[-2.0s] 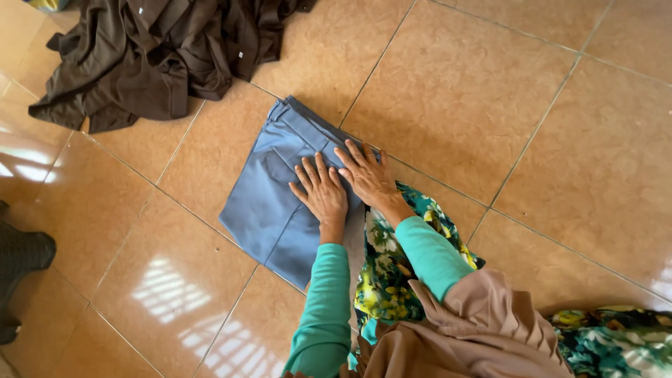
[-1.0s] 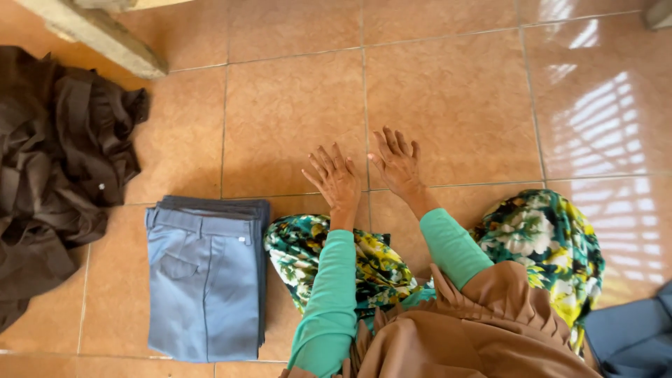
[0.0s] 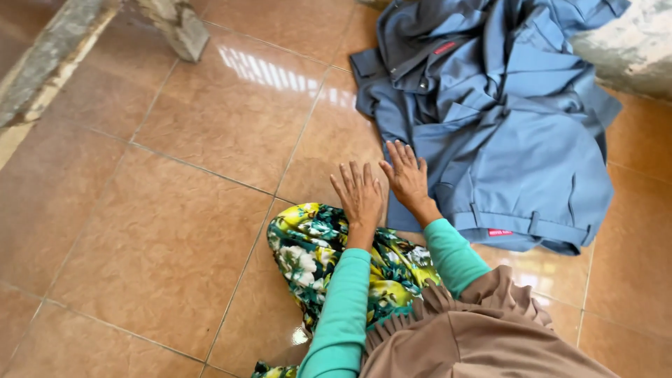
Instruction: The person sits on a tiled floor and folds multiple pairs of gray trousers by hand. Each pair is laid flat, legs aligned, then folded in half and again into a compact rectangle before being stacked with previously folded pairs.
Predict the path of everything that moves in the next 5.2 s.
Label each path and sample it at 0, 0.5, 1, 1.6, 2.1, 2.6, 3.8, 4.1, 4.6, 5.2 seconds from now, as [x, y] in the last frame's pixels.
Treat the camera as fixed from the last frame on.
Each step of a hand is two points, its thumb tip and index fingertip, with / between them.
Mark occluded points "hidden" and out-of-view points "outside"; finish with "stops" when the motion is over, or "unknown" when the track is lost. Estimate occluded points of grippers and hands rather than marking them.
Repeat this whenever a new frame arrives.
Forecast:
blue-gray trousers: [530, 168] [496, 158] [422, 139] [421, 147] [441, 140] [431, 147] [296, 178] [245, 211] [217, 266] [213, 313]
left hand: [378, 181]/[366, 165] [406, 211]/[393, 194] [341, 176]/[337, 179] [313, 184]/[300, 177] [310, 181]/[307, 171] [305, 179]/[284, 188] [184, 264]/[195, 277] [151, 354]/[163, 360] outside outside/[211, 368]
right hand: [383, 165]/[389, 144] [418, 178]/[419, 152] [358, 93]/[359, 69] [368, 185]/[356, 179] [377, 90]/[380, 82] [357, 105]/[362, 96] [232, 246]/[203, 251] [212, 317]/[167, 333] [236, 321]/[205, 334] [238, 356]/[221, 355]

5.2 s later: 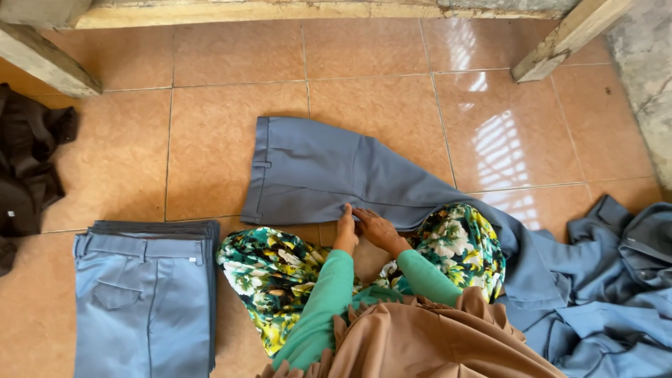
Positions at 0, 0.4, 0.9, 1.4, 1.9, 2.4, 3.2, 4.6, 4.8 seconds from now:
blue-gray trousers: [399, 187] [364, 179] [326, 174] [325, 152] [310, 164] [311, 174] [317, 178] [309, 172] [338, 169]
left hand: [338, 191]/[340, 208] [279, 178]/[285, 190] [311, 186]/[311, 212] [295, 144]/[290, 161] [227, 186]/[231, 193] [311, 204]/[314, 192] [317, 222]/[317, 210] [321, 215]/[321, 197] [366, 211]/[371, 196]
right hand: [360, 222]/[352, 210] [389, 214]/[378, 206] [357, 207]/[359, 206] [437, 186]/[434, 186] [428, 186]/[422, 190] [428, 196]/[426, 188] [426, 210]/[431, 200] [425, 178]/[435, 163] [464, 160]/[478, 133]

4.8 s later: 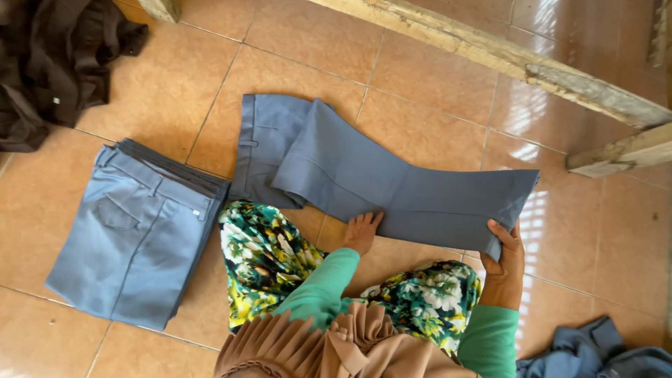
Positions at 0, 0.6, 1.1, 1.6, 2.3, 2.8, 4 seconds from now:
blue-gray trousers: [362, 178] [345, 175] [348, 174] [379, 195] [363, 198] [359, 200] [351, 198]
left hand: [371, 227]/[381, 215] [352, 204]/[356, 200] [345, 212]/[346, 189] [379, 252]/[387, 230] [333, 185]/[321, 195] [308, 204]/[296, 193] [388, 203]/[369, 185]
right hand: [486, 223]/[511, 204] [383, 210]/[399, 188] [425, 240]/[446, 235] [471, 229]/[486, 209] [372, 225]/[381, 206] [379, 256]/[385, 234] [378, 245]/[387, 234]

